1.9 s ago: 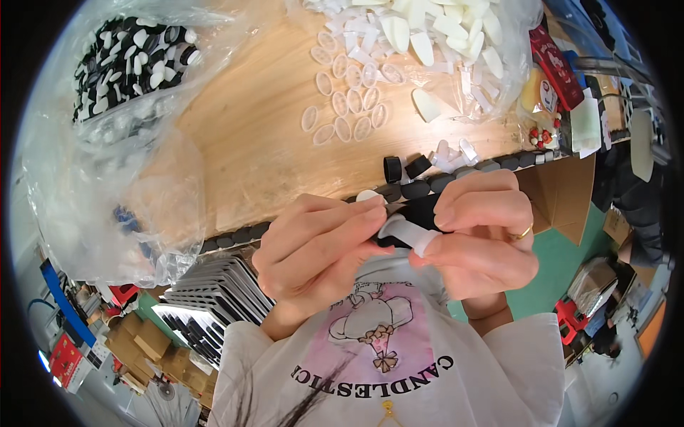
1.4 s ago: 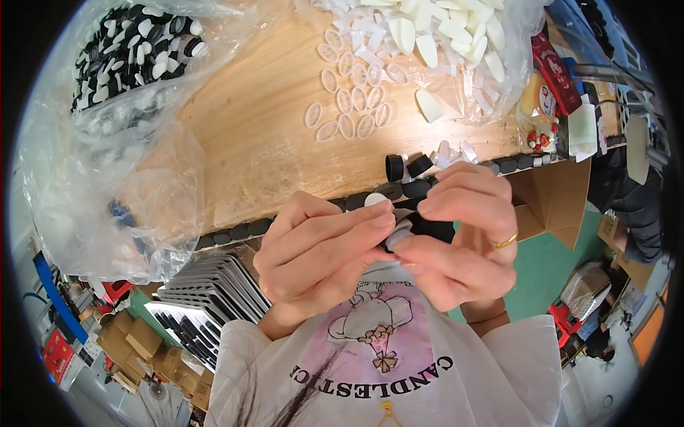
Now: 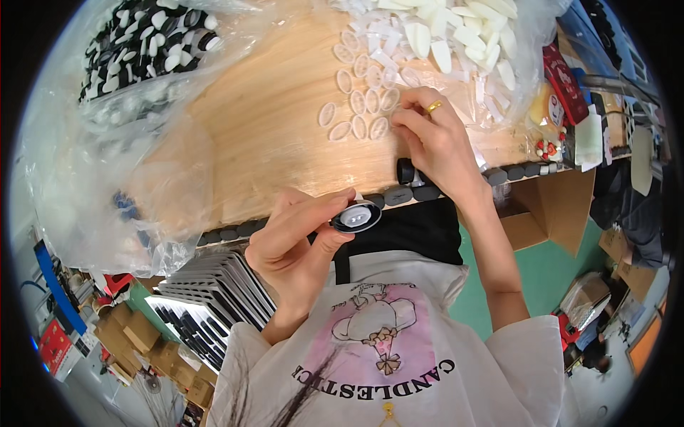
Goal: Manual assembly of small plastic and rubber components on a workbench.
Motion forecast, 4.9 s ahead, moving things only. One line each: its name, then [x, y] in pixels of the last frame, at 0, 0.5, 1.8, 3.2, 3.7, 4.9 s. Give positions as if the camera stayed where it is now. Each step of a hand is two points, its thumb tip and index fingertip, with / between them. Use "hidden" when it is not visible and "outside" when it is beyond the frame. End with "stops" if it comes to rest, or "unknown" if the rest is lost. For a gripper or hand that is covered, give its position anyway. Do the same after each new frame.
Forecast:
black oval collar: [355, 217] [368, 212] [410, 232] [421, 243] [405, 249] [392, 257]
white rubber tip: [355, 200] [363, 188] [382, 230] [399, 247] [386, 245] [362, 245]
translucent plastic insert: [355, 217] [366, 216] [416, 232] hidden [418, 249] [396, 259]
left hand: [356, 229]/[340, 196] [358, 224]/[353, 199] [376, 238]/[378, 226] [377, 248]/[381, 236] [384, 253]/[383, 228] [383, 283]/[374, 233]
right hand: [405, 127]/[399, 119] [417, 221]/[431, 218] [394, 264]/[407, 211] [405, 271]/[420, 220] [395, 269]/[408, 229] [395, 275]/[400, 248]

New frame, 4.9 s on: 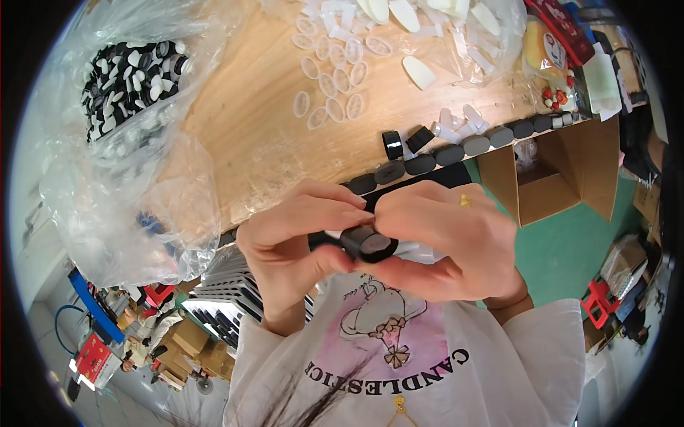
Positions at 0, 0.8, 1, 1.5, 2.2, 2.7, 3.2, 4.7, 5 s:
black oval collar: [369, 243] [368, 255] [356, 252] [356, 198] [357, 187] [347, 228] [122, 119] hidden hidden
white rubber tip: [335, 233] [329, 221] [327, 218] hidden hidden [329, 189] [113, 115] hidden hidden
white rubber tip: [418, 73] [418, 73] [418, 73] [418, 73] [418, 73] [418, 73] hidden [369, 148] [414, 117]
translucent plastic insert: hidden hidden hidden hidden hidden hidden hidden [340, 144] [354, 149]
left hand: [355, 272]/[347, 218] [354, 254]/[354, 237] [332, 247]/[335, 240] [373, 219]/[340, 188] [361, 196]/[343, 164] [335, 225]/[324, 202] [135, 134]/[132, 123] [330, 154]/[329, 130] [354, 155]/[350, 140]
right hand: [383, 261]/[372, 234] [385, 263]/[367, 275] [382, 263]/[353, 272] [439, 189]/[420, 154] [359, 195]/[343, 167] [354, 237]/[355, 196] [381, 154]/[377, 78] [392, 155]/[393, 140] [433, 126]/[436, 115]

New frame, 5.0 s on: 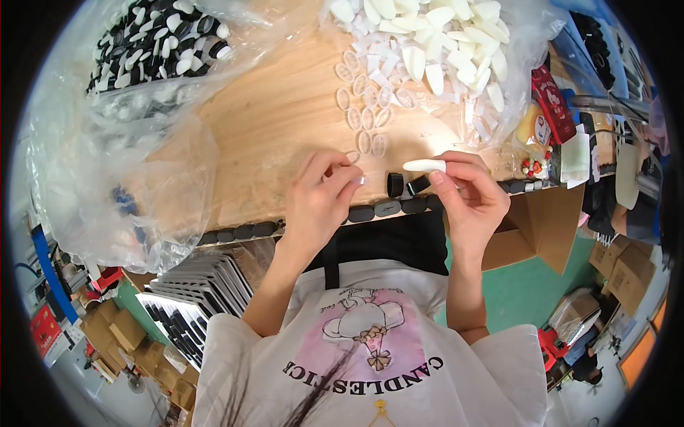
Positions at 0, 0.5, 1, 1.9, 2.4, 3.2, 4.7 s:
black oval collar: [394, 185] [392, 182] [372, 182] [378, 201] [386, 215] [380, 233] [336, 200]
white rubber tip: [424, 165] [461, 173] [403, 198] [404, 201] [390, 220] [379, 229] [337, 199]
translucent plastic insert: [359, 180] [404, 188] stops
left hand: [355, 185]/[357, 172] [392, 190]/[402, 166] [340, 185]/[360, 162] [360, 202]/[369, 190] [376, 216]/[370, 206] [373, 211]/[366, 202] [339, 211]/[332, 185]
right hand: [435, 175]/[441, 167] [468, 181]/[472, 177] [401, 208]/[421, 203] [387, 215]/[419, 200] [391, 236]/[448, 194] [387, 242]/[422, 213] [452, 149]/[455, 138]

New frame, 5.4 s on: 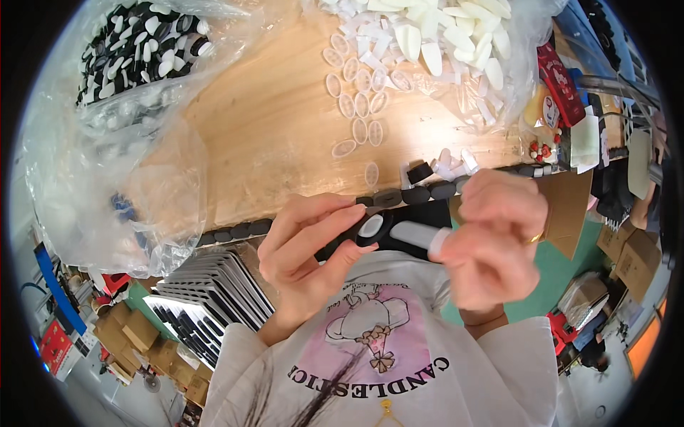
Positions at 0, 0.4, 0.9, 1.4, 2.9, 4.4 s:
black oval collar: [371, 228] [377, 244] [341, 207] [335, 189] [165, 70] hidden
white rubber tip: [371, 226] [357, 217] [341, 207] [335, 189] [161, 53] hidden
translucent plastic insert: [419, 236] [383, 244] [341, 207] [335, 189] hidden hidden
black oval collar: [419, 172] [419, 172] [419, 172] [419, 172] [419, 172] [370, 208]
left hand: [365, 241]/[355, 207] [368, 254]/[367, 227] [348, 223]/[333, 195] [336, 204]/[323, 182] [173, 92]/[166, 71] [370, 226]/[359, 176]
right hand: [431, 238]/[444, 234] [397, 252]/[389, 246] [425, 189]/[418, 177] [382, 182]/[368, 174] [426, 116]/[424, 87] [393, 233]/[412, 222]

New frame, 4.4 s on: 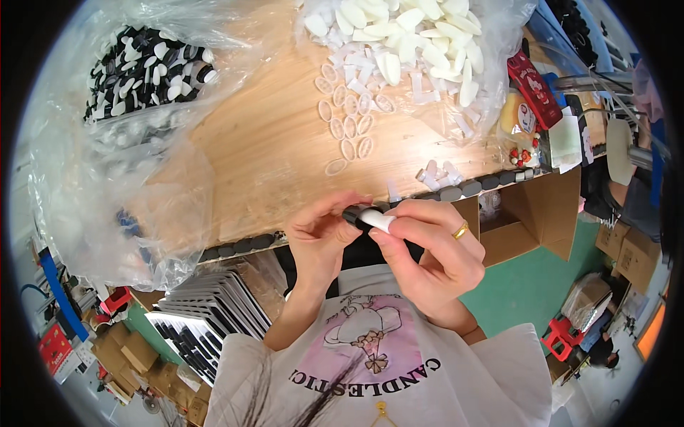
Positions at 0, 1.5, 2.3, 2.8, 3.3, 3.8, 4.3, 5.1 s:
black oval collar: [358, 217] [366, 253] [357, 252] [343, 226] [358, 244] [379, 272] [368, 274] [364, 269]
white rubber tip: [377, 220] [373, 257] [353, 237] [343, 226] [357, 245] hidden hidden hidden
translucent plastic insert: [393, 191] [393, 191] [393, 191] [393, 191] [393, 222] [391, 271] [370, 272] [363, 270]
left hand: [358, 231]/[347, 189] [356, 237]/[352, 232] [359, 272]/[351, 227] [331, 236]/[329, 212] [351, 266]/[349, 226] [378, 295]/[377, 248] [368, 297]/[365, 254] [364, 288]/[362, 251]
right hand: [378, 235]/[392, 223] [371, 274]/[434, 241] [366, 258]/[371, 250] [433, 190]/[417, 177] [400, 202]/[402, 196] [382, 284]/[397, 280] [370, 285]/[378, 281] [382, 269]/[372, 268]

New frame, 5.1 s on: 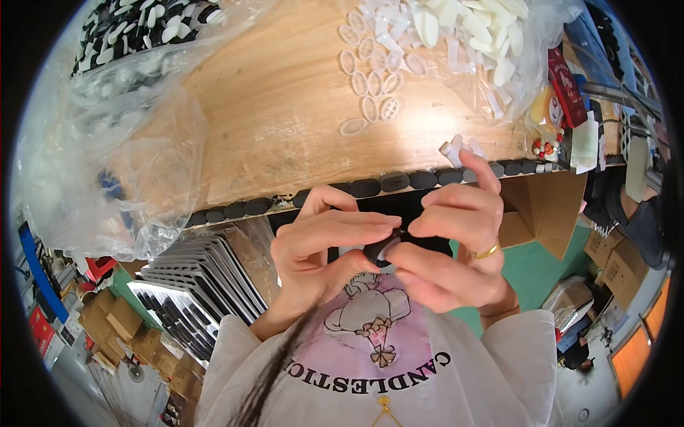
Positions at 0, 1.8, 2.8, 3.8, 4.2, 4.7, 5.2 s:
black oval collar: [383, 249] [354, 262] hidden hidden hidden hidden hidden
handful of black oval collars: hidden hidden hidden hidden [426, 85] [412, 119] [412, 119]
left hand: [384, 272]/[384, 228] [351, 256]/[362, 273] unknown
right hand: [405, 251]/[397, 249] [369, 271]/[380, 251] [581, 19]/[599, 29] unknown

